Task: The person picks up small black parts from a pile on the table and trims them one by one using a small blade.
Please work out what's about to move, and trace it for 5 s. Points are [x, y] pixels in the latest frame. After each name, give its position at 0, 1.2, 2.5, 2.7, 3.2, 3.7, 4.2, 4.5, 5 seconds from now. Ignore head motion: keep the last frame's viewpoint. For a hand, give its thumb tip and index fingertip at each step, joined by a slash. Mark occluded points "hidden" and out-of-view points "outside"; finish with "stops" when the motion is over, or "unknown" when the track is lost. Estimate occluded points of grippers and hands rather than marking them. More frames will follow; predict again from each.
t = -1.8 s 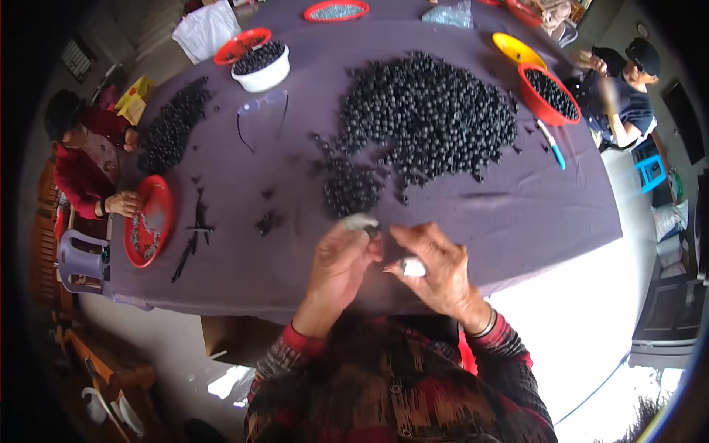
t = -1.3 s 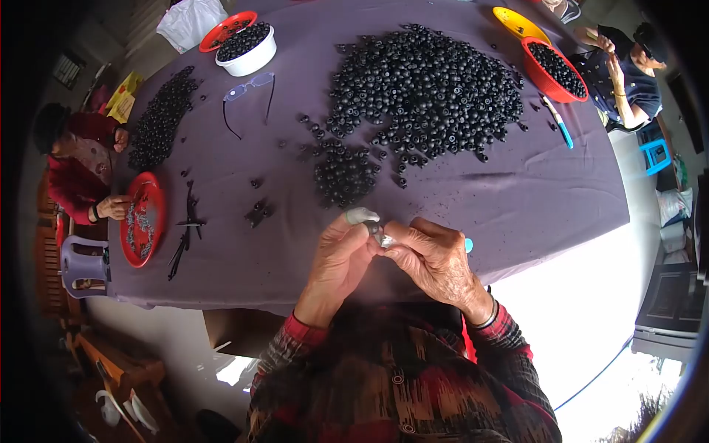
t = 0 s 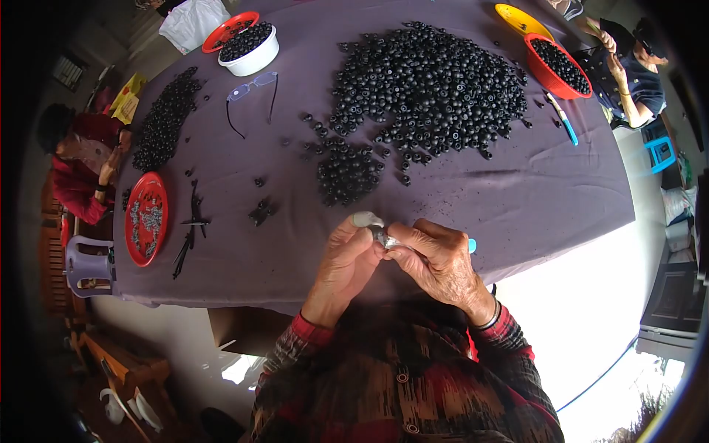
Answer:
small craft knife with white and blue handle: [421, 243] [426, 231] [347, 201] [348, 202] [406, 268] [409, 264] [416, 247] [422, 241] [432, 240]
small black plastic part: hidden hidden hidden hidden [379, 261] [380, 262] [379, 259] [393, 264] [396, 257]
left hand: [367, 231]/[372, 220] [381, 241]/[373, 219] [269, 216]/[261, 213] [291, 231]/[297, 228] [369, 257]/[385, 256] [373, 261]/[387, 249] [377, 262]/[390, 251] [386, 260]/[394, 252] [393, 257]/[396, 241]
right hand: [391, 253]/[391, 232] [396, 245]/[392, 232] [329, 203]/[330, 200] [330, 208]/[330, 201] [383, 272]/[373, 253] [382, 269]/[374, 251] [383, 270]/[383, 257] [390, 256]/[391, 252] [400, 267]/[397, 259]

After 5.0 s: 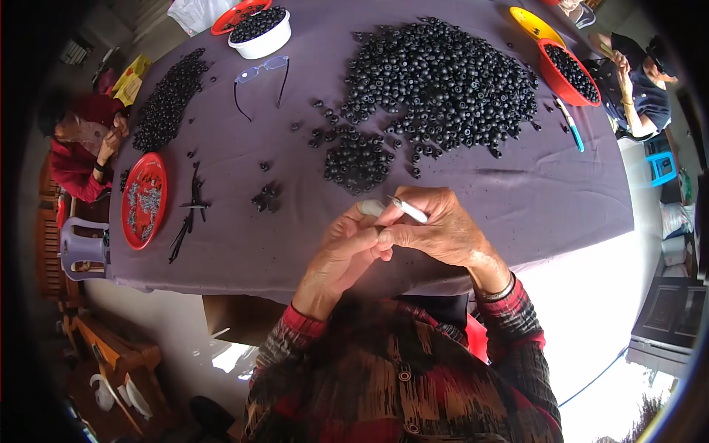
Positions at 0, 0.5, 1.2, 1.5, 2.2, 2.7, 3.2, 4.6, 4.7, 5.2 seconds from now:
small craft knife with white and blue handle: [415, 213] [419, 209] [420, 211] [425, 211] [427, 225] [434, 230] [435, 245] [461, 257] [461, 256] [478, 248]
small black plastic part: [380, 229] [382, 229] [385, 228] [385, 229] [390, 238] [395, 243] [393, 234] [417, 244] [416, 242] [432, 248]
left hand: [377, 230]/[381, 215] [378, 229]/[381, 213] [380, 226]/[384, 210] [378, 226]/[384, 211] [385, 240]/[393, 218] [394, 245]/[397, 225] [385, 234]/[385, 224] [407, 242]/[413, 234] [406, 243]/[410, 234] [427, 247]/[428, 242]
right hand: [383, 237]/[381, 230] [386, 231]/[382, 224] [391, 236]/[383, 229] [392, 231]/[388, 226] [392, 237]/[392, 239] [402, 242]/[399, 241] [417, 254]/[415, 239] [431, 260]/[430, 242] [431, 255]/[430, 239] [452, 259]/[449, 238]

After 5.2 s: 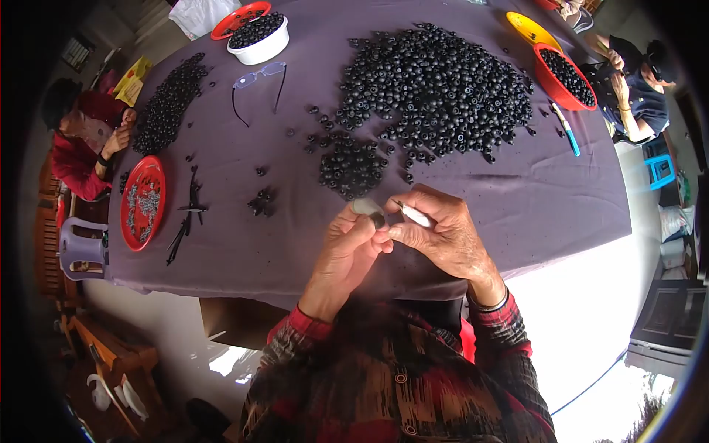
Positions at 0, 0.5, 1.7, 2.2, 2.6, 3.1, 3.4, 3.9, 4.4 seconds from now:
small craft knife with white and blue handle: [419, 217] [414, 216] [443, 273] [465, 277] [476, 274] [491, 281] [500, 285] [517, 290] [526, 300]
small black plastic part: [377, 220] [388, 245] hidden hidden hidden hidden hidden hidden hidden
small black plastic part: hidden hidden [421, 270] [434, 282] hidden hidden hidden hidden hidden
left hand: [370, 219]/[372, 214] [381, 243]/[386, 225] [413, 269]/[418, 259] [425, 279]/[435, 268] [441, 279]/[448, 270] [463, 285]/[467, 271] [475, 295]/[478, 278] [495, 302]/[497, 287] [504, 312]/[508, 292]
right hand: [389, 226]/[390, 208] [394, 223]/[397, 224] [422, 281]/[423, 263] [429, 297]/[434, 283] [450, 289]/[450, 279] [467, 292]/[471, 286] [478, 302]/[480, 292] [496, 304]/[498, 300] [505, 312]/[507, 305]

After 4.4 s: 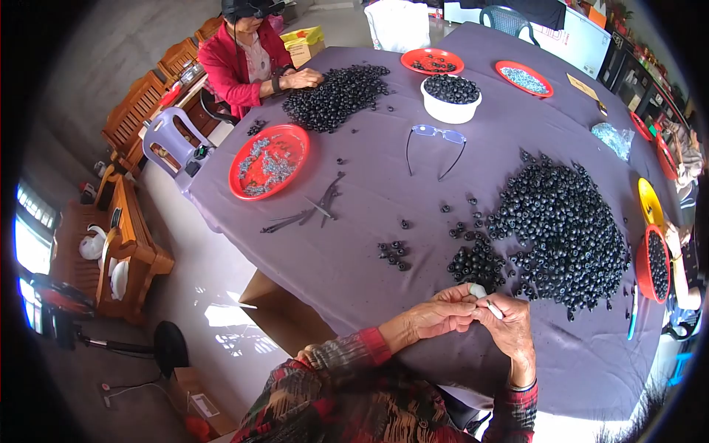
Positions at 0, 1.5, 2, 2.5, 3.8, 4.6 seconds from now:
small craft knife with white and blue handle: [495, 311] [509, 340] [512, 348] [526, 367] [528, 393] [530, 379]
small black plastic part: hidden hidden hidden hidden [504, 373] [504, 356]
left hand: [472, 307]/[483, 295] [486, 335]/[494, 323] [490, 342]/[501, 328] [499, 363]/[509, 357] stops
right hand: [473, 310]/[478, 307] [485, 339]/[492, 333] [487, 347]/[494, 338] [505, 364]/[511, 363] [509, 395]/[516, 382] [516, 366]/[519, 356]

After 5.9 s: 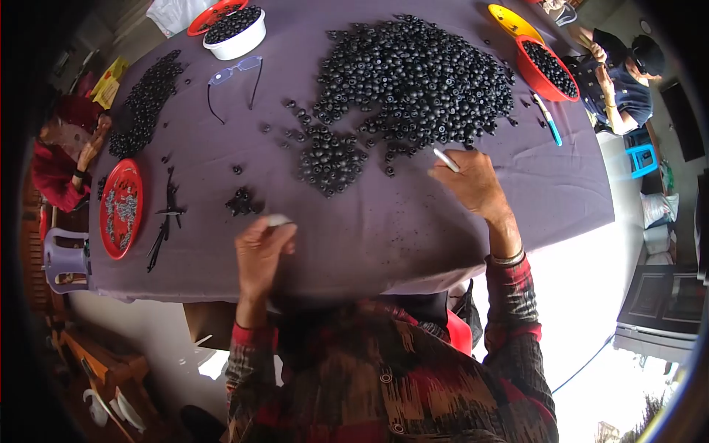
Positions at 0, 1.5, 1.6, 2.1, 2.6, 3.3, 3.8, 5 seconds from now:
small craft knife with white and blue handle: [450, 163] [393, 228] [398, 228] [383, 217] [382, 190] [407, 210] [422, 227] [446, 231]
small black plastic part: hidden hidden hidden [354, 228] [350, 200] [364, 212] [375, 222] [425, 251]
left hand: [289, 227]/[289, 219] [363, 242]/[361, 186] [362, 238]/[363, 196] [346, 227]/[353, 211] [348, 203]/[353, 190] [357, 212]/[359, 207] [364, 219]/[369, 211] [418, 250]/[422, 239]
right hand: [436, 171]/[443, 173] [367, 247]/[355, 233] [364, 248]/[354, 234] [349, 236]/[350, 224] [355, 207]/[357, 202] [392, 219]/[393, 200] [394, 239]/[391, 222] [420, 225]/[416, 214]

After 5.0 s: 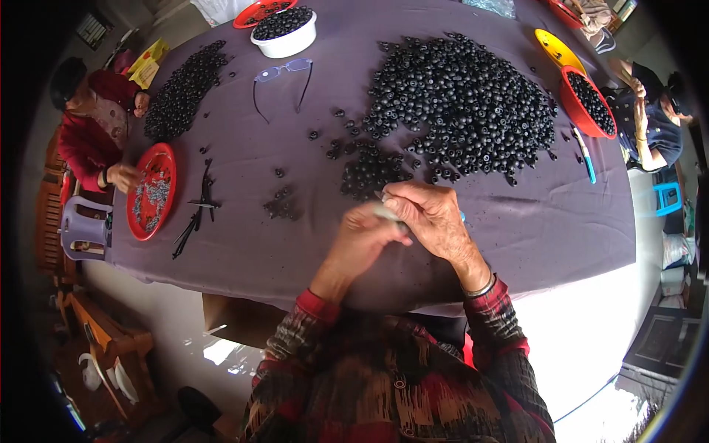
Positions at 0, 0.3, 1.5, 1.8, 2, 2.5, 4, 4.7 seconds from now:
small craft knife with white and blue handle: [419, 207] [431, 212] [417, 212] [423, 253] [438, 257] [436, 261] [439, 255] [441, 238]
small black plastic part: hidden hidden hidden hidden [407, 258] [403, 264] [398, 241] [419, 258]
left hand: [395, 225]/[399, 214] [386, 219]/[388, 198] [344, 227]/[342, 218] [396, 247]/[400, 236] [397, 254]/[408, 247] [395, 257]/[405, 250] [388, 236]/[395, 226] [410, 255]/[417, 246]
right hand: [393, 198]/[392, 189] [407, 219]/[410, 201] [400, 215]/[399, 203] [403, 258]/[407, 237] [407, 266]/[407, 245] [401, 272]/[402, 256] [410, 262]/[411, 241] [413, 222]/[415, 216]

